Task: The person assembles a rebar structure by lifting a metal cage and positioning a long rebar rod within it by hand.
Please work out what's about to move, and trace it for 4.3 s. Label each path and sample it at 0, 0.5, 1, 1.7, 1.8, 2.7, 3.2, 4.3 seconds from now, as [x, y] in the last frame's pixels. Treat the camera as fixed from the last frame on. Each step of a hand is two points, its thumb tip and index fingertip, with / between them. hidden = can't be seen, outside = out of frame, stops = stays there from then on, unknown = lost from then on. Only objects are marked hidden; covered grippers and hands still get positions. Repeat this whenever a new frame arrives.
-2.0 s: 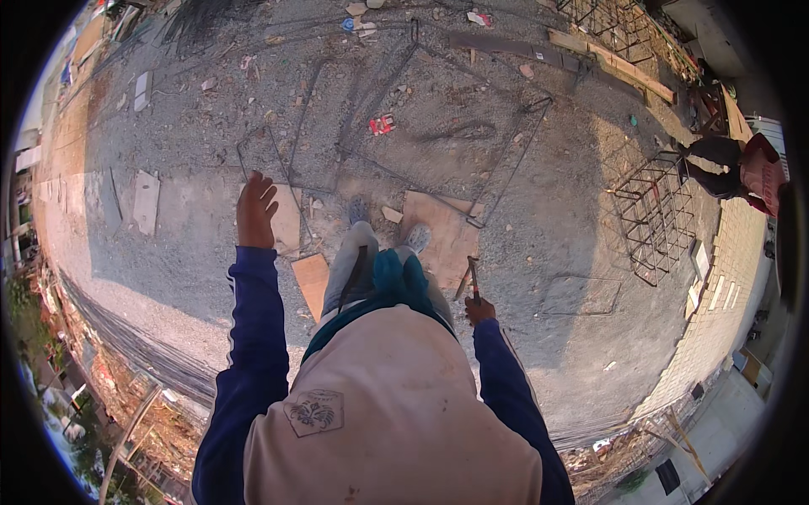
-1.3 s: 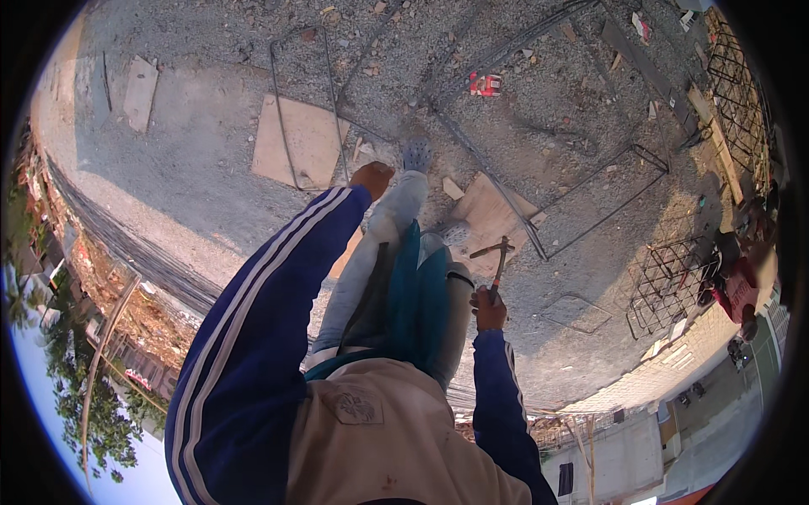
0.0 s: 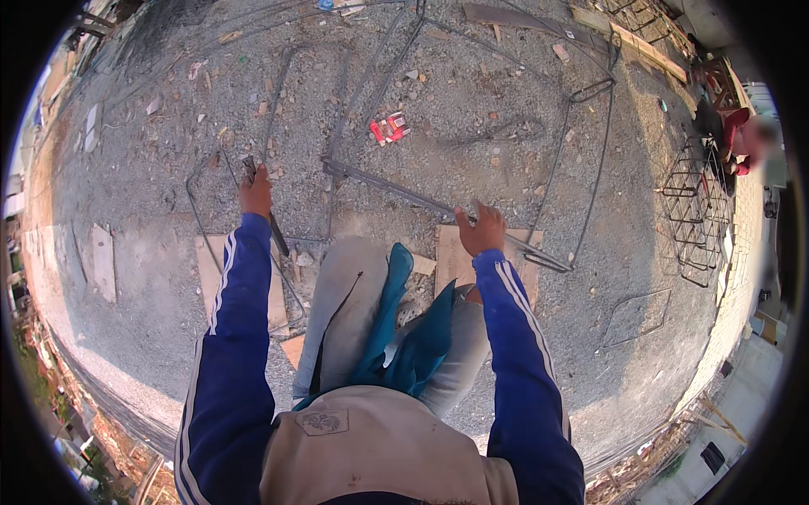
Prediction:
metal hand tool: [265, 208] [291, 257] [323, 286] [310, 290] stops
box-shaped rebar cage: [470, 133] [466, 112] [475, 125] [470, 130] [470, 113] [517, 130] [521, 141] [503, 144]
left hand: [259, 166]/[266, 178] [292, 228]/[283, 234] [332, 262]/[323, 270] [321, 138]/[316, 136] [335, 119]/[328, 117] [400, 141]/[405, 153] [433, 94]/[434, 103] [463, 233]/[467, 224]
right hand: [460, 212]/[479, 204] [448, 207]/[467, 208] [457, 215]/[474, 219] [455, 220]/[468, 216] [453, 214]/[470, 203] [577, 209]/[565, 208] [549, 228]/[547, 225] [537, 187]/[541, 180]

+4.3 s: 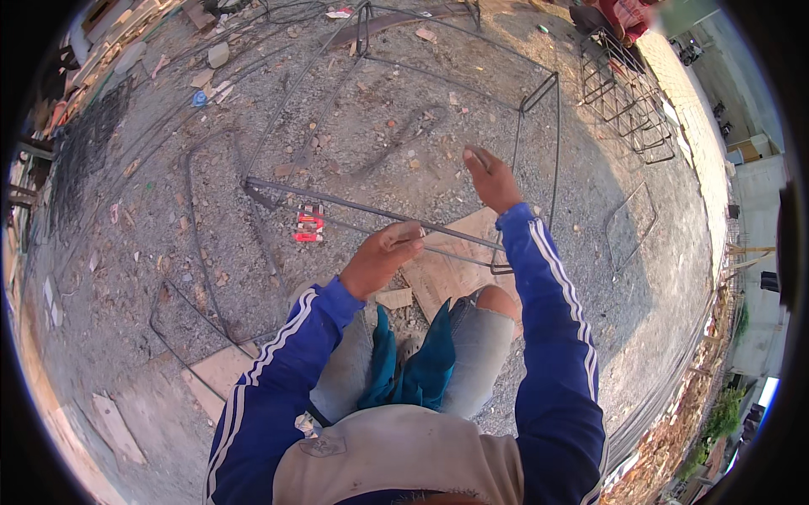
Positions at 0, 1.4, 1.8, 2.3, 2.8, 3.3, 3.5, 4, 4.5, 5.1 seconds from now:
box-shaped rebar cage: [420, 139] [385, 143] [387, 149] [395, 150] [393, 151] [397, 161] [396, 145] [396, 134] [390, 140] [398, 151]
rectangular rebar loop: [238, 227] [238, 227] [238, 227] [238, 227] [238, 227] [238, 227] [231, 244] [204, 246] [159, 267] [148, 367]
left hand: [416, 240]/[418, 230] [244, 187]/[251, 205] [243, 184]/[251, 204] [250, 181]/[258, 201] [240, 184]/[253, 192] [311, 327]/[293, 326] [303, 324]/[287, 322] [241, 319]/[234, 316] [123, 317]/[133, 326] unknown
right hand: [469, 156]/[471, 148] [462, 206]/[470, 217] [487, 188]/[497, 187] [541, 178]/[538, 190] [541, 173]/[538, 180] [460, 199]/[459, 199] [435, 206]/[443, 206] [433, 215]/[443, 210] [425, 215]/[434, 208] [329, 261]/[317, 270]

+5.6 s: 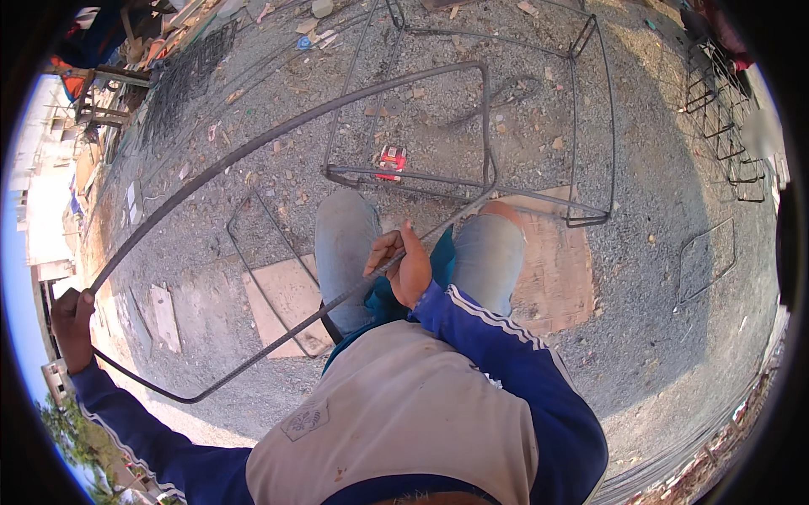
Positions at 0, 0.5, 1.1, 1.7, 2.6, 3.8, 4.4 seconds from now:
rectangular rebar loop: [303, 221] [356, 211] [380, 159] [402, 230] [413, 258] [411, 266] [420, 265]
left hand: [85, 290]/[82, 314] [150, 189]/[137, 205] [159, 173]/[149, 192] [134, 285]/[124, 262] [246, 302]/[234, 305] [410, 205]/[382, 208] [410, 208]/[383, 209]
right hand: [411, 224]/[379, 247] [438, 244]/[406, 265] [467, 192]/[436, 213] [483, 182]/[455, 187] [476, 179]/[462, 175] [592, 290]/[565, 274] [590, 289]/[567, 277]

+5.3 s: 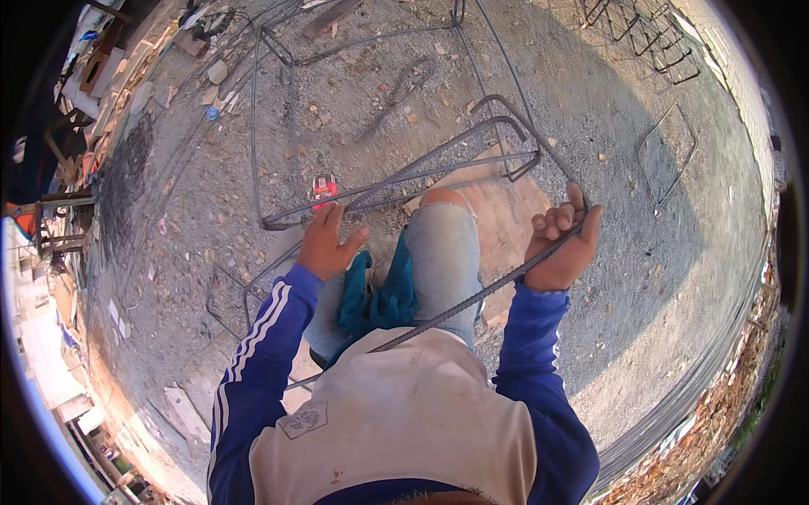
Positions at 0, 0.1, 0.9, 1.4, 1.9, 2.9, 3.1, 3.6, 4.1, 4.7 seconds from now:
rectangular rebar loop: [411, 250] [413, 244] [342, 221] [353, 210] [354, 201] [360, 219] [359, 251] [403, 277] [396, 252] [389, 251]
left hand: [362, 231]/[341, 205] [385, 278]/[387, 248] [308, 176]/[322, 175] [315, 151]/[329, 153] [302, 141]/[313, 144] [300, 163]/[308, 164] [305, 197]/[316, 204] [373, 214]/[374, 230] [352, 201]/[351, 219] [345, 213]/[341, 226]
right hand: [603, 212]/[571, 188] [607, 202]/[574, 176] [414, 218]/[385, 235] [427, 221]/[399, 237] [434, 200]/[409, 221] [424, 240]/[395, 267] [427, 260]/[400, 291] [457, 300]/[428, 334] [462, 237]/[446, 272] [452, 239]/[439, 275]

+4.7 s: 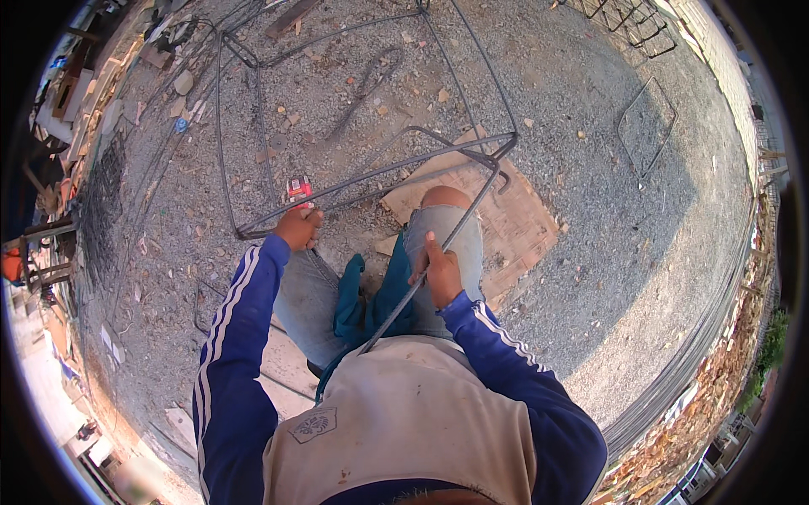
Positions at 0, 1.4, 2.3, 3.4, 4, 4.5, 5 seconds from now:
rectangular rebar loop: [369, 250] [337, 253] [390, 162] [409, 90] [390, 82] [385, 77] [403, 64]
left hand: [321, 214]/[318, 227] [261, 296]/[254, 310] [332, 229]/[349, 232] [381, 133]/[390, 152] [350, 126]/[367, 145] [350, 123]/[368, 138] [370, 101]/[385, 114]
right hand: [433, 232]/[423, 271] [396, 203]/[393, 217] [423, 91]/[426, 93] [420, 32]/[419, 37] [423, 35]/[424, 38] [428, 32]/[427, 38] [432, 11]/[431, 15]

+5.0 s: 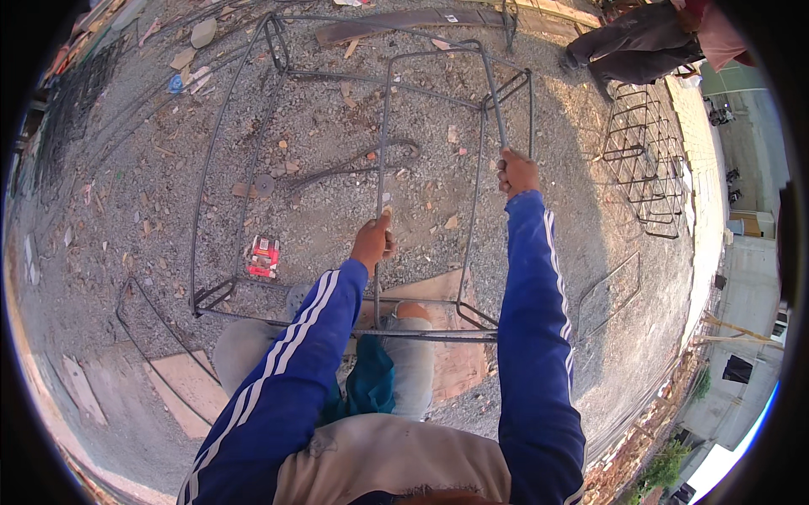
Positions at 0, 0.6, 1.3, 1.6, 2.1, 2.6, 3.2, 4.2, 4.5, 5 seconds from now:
rectangular rebar loop: [441, 192] [457, 208] [474, 217] [477, 219] [465, 238] [465, 214] [458, 216] [456, 230] [460, 226] [449, 210]
left hand: [386, 213]/[392, 231] [433, 246]/[438, 260] [434, 298]/[426, 289] [434, 299]/[420, 288] [432, 292]/[424, 288] [432, 298]/[428, 292] [418, 311]/[412, 296] [387, 324]/[381, 311] stops
right hand: [507, 150]/[501, 151] [466, 258]/[448, 254] [516, 227]/[496, 236] [500, 258]/[494, 269] [465, 304]/[468, 302] [454, 279]/[454, 288] [456, 272]/[452, 281] [453, 275]/[449, 280] [452, 276]/[449, 278] [447, 261]/[433, 268]

